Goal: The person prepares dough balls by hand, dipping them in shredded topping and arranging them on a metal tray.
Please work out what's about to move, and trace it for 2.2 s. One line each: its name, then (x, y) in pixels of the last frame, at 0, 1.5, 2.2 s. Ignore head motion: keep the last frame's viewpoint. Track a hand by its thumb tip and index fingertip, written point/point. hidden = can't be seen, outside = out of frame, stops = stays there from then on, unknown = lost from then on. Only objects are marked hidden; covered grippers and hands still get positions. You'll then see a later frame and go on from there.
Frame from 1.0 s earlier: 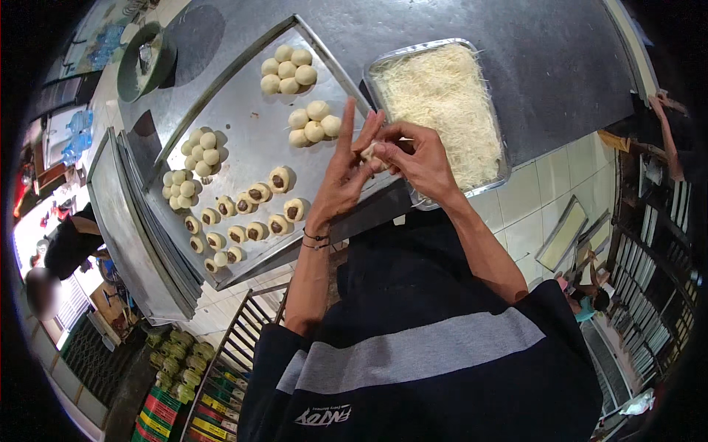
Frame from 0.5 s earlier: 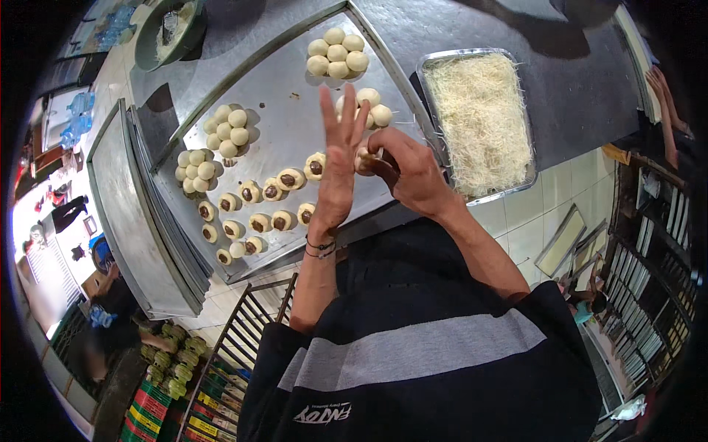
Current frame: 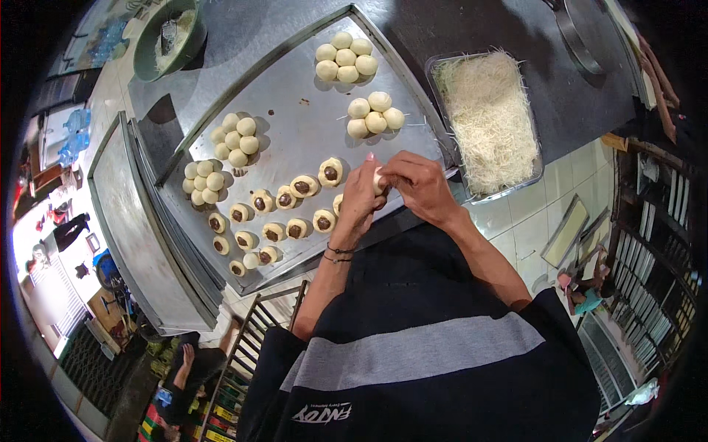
filled dough ball: (381, 180) (338, 142) (338, 142)
dough piece with chocolate filling: (331, 172) (408, 132) (413, 132)
pinch of shredded cheese: hidden (438, 121) (408, 136)
left hand: (369, 160)/(382, 175) (359, 118)/(381, 117) (399, 133)/(394, 119)
right hand: (388, 178)/(380, 164) (435, 121)/(433, 115) (409, 142)/(412, 114)

